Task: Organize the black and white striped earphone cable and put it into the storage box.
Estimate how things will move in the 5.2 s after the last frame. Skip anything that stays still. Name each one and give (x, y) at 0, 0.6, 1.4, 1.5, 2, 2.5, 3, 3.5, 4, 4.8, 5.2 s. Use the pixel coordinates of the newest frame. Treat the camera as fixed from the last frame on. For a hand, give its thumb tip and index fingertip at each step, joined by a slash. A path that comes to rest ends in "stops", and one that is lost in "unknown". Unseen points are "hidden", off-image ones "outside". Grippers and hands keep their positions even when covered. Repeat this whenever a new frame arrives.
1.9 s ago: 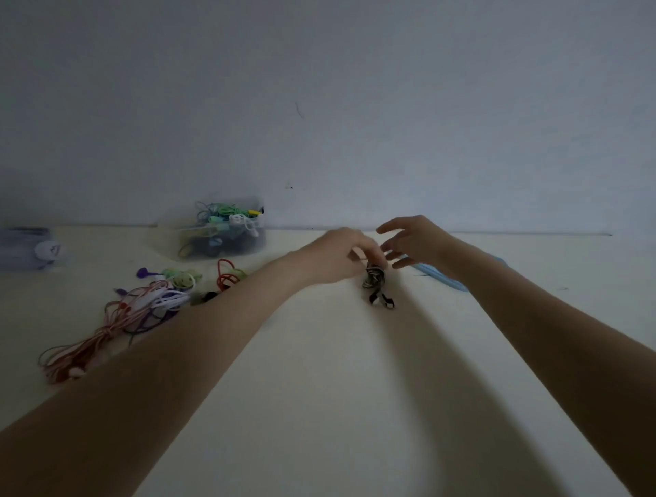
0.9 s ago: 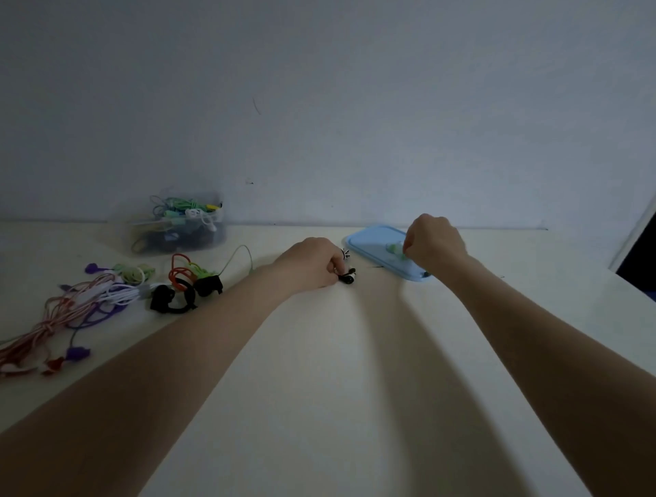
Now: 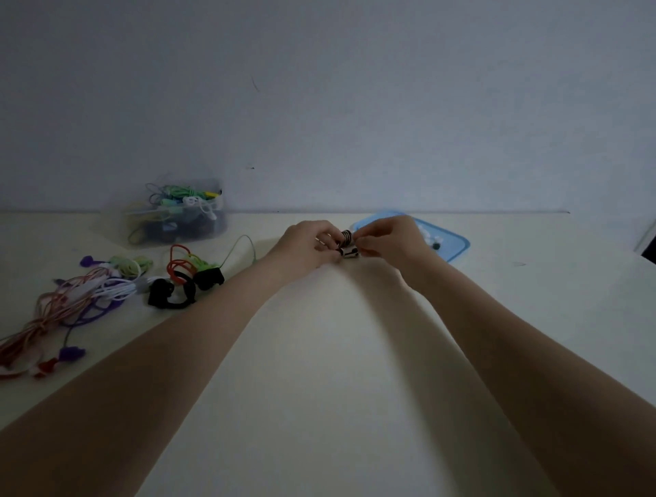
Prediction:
black and white striped earphones: (346, 244) (333, 240) (336, 243) (337, 243) (334, 244) (330, 246) (327, 248) (328, 248) (330, 248) (341, 247) (336, 247)
left hand: (338, 253)/(345, 241) (326, 228)/(329, 228) (328, 233)/(330, 226) (331, 236)/(331, 226) (326, 233)/(327, 227) (324, 234)/(328, 223) (322, 231)/(326, 222) (321, 228)/(326, 227) (329, 230)/(333, 221) (339, 236)/(350, 234) (333, 231)/(344, 229)
right hand: (360, 245)/(353, 243) (340, 228)/(337, 229) (337, 229)/(336, 229) (337, 228)/(335, 228) (338, 230)/(333, 227) (336, 230)/(330, 228) (334, 229)/(328, 225) (334, 230)/(329, 221) (336, 237)/(331, 229) (403, 237)/(398, 235) (361, 225)/(356, 224)

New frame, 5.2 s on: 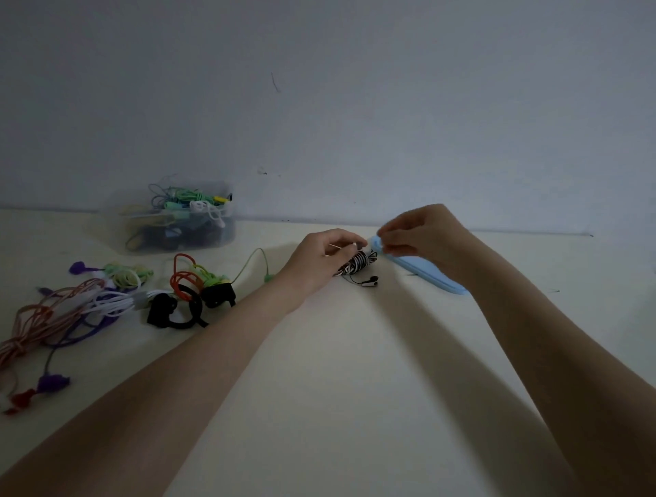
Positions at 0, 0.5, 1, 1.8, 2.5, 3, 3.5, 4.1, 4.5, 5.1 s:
black and white striped earphones: (357, 263) (376, 266) (398, 269) (392, 266) (386, 265) (386, 263) (388, 260) (350, 258) (362, 264) (342, 261)
black ear tip: (463, 267) (463, 267) (463, 267) (463, 267) (463, 267) (463, 267) (456, 259) hidden hidden (347, 243)
left hand: (355, 246)/(367, 244) (386, 265)/(379, 256) (403, 262)/(393, 258) (400, 254)/(390, 251) (390, 253)/(392, 239) (389, 250)/(392, 239) (390, 246)/(397, 239) (355, 258)/(366, 236) (364, 282)/(366, 271) (329, 239)/(342, 239)
right hand: (386, 240)/(380, 239) (437, 220)/(433, 218) (440, 245)/(437, 247) (463, 239)/(451, 237) (484, 239)/(459, 238) (462, 244)/(452, 244) (460, 256)/(452, 254) (381, 275)/(372, 274) (368, 253)/(365, 253) (350, 245)/(345, 240)

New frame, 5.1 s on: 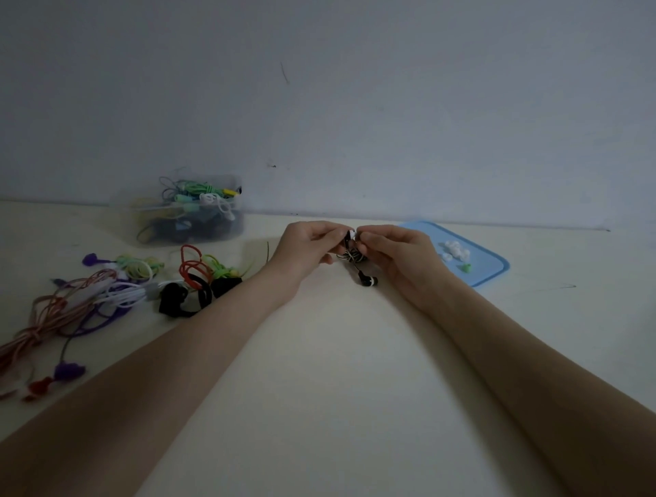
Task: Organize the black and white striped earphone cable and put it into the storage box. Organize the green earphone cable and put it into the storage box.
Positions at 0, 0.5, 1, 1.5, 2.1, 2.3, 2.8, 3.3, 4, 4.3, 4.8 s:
black and white striped earphones: (354, 254) (355, 255) (357, 257) (355, 261) (352, 261) (353, 259) (352, 258) (241, 160) (187, 190) (181, 191) (181, 191)
green earphones: (218, 268) (218, 268) (218, 268) (218, 268) (218, 268) (218, 268) (218, 268) (218, 268) (218, 268) (234, 264) (277, 225)
left hand: (341, 231)/(353, 232) (349, 238)/(353, 234) (350, 242)/(357, 229) (351, 243)/(361, 234) (343, 244)/(354, 238) (339, 240)/(350, 236) (335, 250)/(334, 247) (212, 140)/(213, 136) (157, 167)/(163, 166) (216, 274)/(222, 263) (227, 265)/(248, 213)
right hand: (361, 238)/(357, 233) (363, 239)/(358, 232) (364, 243)/(357, 238) (365, 246)/(357, 241) (362, 246)/(355, 242) (367, 242)/(361, 240) (343, 282)/(341, 250) (246, 161)/(233, 143) (199, 167)/(189, 171) (218, 268)/(247, 270) (277, 228)/(288, 232)

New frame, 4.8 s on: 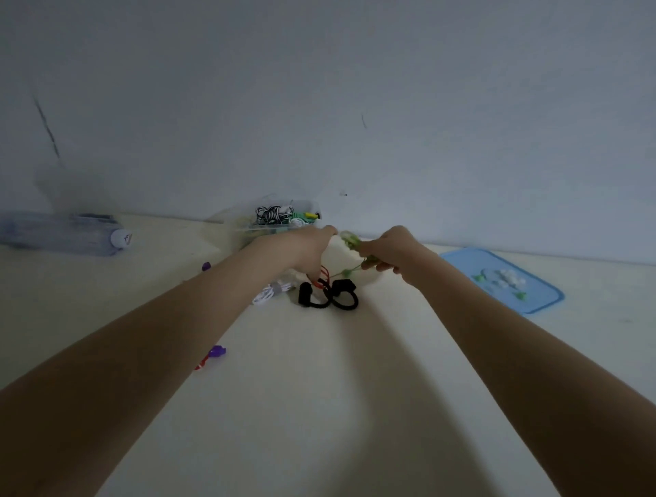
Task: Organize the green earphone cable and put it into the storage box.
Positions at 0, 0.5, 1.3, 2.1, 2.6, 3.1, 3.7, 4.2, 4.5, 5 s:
green earphones: (359, 248) (441, 228) (454, 298) (450, 299) stops
green ear tip: (480, 277) (480, 277) (480, 278) (454, 260) (447, 250) stops
left hand: (315, 278)/(331, 236) (430, 273)/(424, 252) (448, 270)/(437, 279) (443, 257)/(443, 259) (437, 255)/(435, 249) (437, 256)/(438, 249) (438, 256)/(437, 248) (439, 254)/(440, 243) stops
right hand: (358, 250)/(367, 255) (443, 231)/(443, 238) (485, 271)/(479, 271) (457, 259)/(458, 258) (449, 248)/(451, 247) (444, 248)/(446, 245) (446, 248)/(446, 247) (447, 249)/(445, 245) (450, 248)/(443, 245) (449, 247)/(440, 246)

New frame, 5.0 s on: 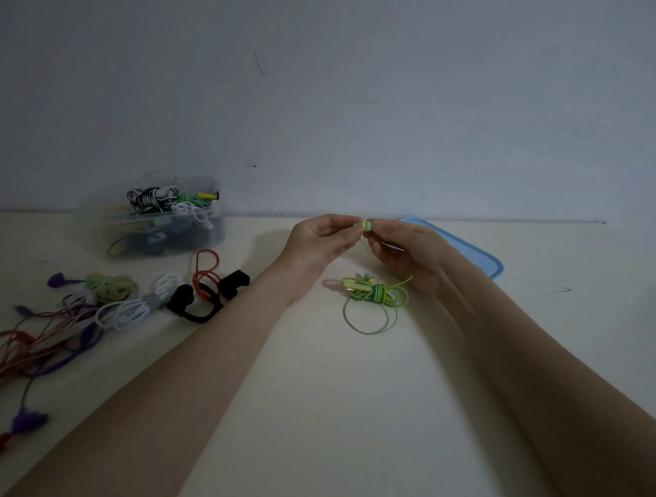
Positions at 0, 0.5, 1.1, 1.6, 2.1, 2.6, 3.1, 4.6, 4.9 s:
green ear tip: hidden hidden hidden hidden hidden (451, 269) hidden hidden (359, 229)
left hand: (358, 230)/(361, 222) (358, 232)/(365, 223) (354, 235)/(355, 215) (357, 240)/(360, 225) (369, 241)/(373, 230) (374, 233)/(371, 227) (348, 267)/(354, 255) (349, 233)/(346, 222) (352, 234)/(350, 226)
right hand: (372, 225)/(362, 224) (374, 227)/(363, 226) (365, 229)/(361, 225) (371, 231)/(361, 228) (387, 212)/(374, 214) (448, 263)/(458, 251) (392, 259)/(393, 261) (369, 224)/(367, 224) (365, 229)/(359, 225)

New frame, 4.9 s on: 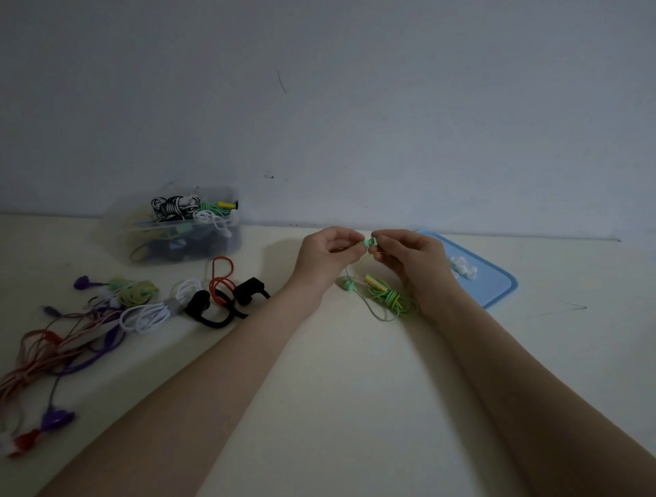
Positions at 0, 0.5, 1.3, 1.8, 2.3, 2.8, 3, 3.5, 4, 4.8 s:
green earphones: (387, 295) (387, 295) (388, 296) (389, 297) (389, 297) (389, 296) (391, 298) (286, 221) (169, 177) (182, 199)
green ear tip: (374, 242) (370, 243) (374, 246) (373, 245) (372, 244) (360, 242) hidden hidden hidden hidden
left hand: (366, 247)/(364, 239) (365, 248)/(363, 240) (367, 251)/(370, 241) (365, 253)/(370, 240) (364, 248)/(369, 238) (352, 240)/(362, 238) (350, 249)/(363, 247) (277, 197)/(287, 195) (141, 175)/(151, 177) (163, 196)/(158, 191)
right hand: (379, 241)/(373, 237) (375, 243)/(374, 241) (378, 247)/(373, 245) (379, 247)/(372, 245) (379, 245)/(371, 245) (363, 238)/(366, 241) (360, 295)/(380, 270) (274, 215)/(282, 210) (174, 169)/(192, 167) (181, 176)/(194, 174)

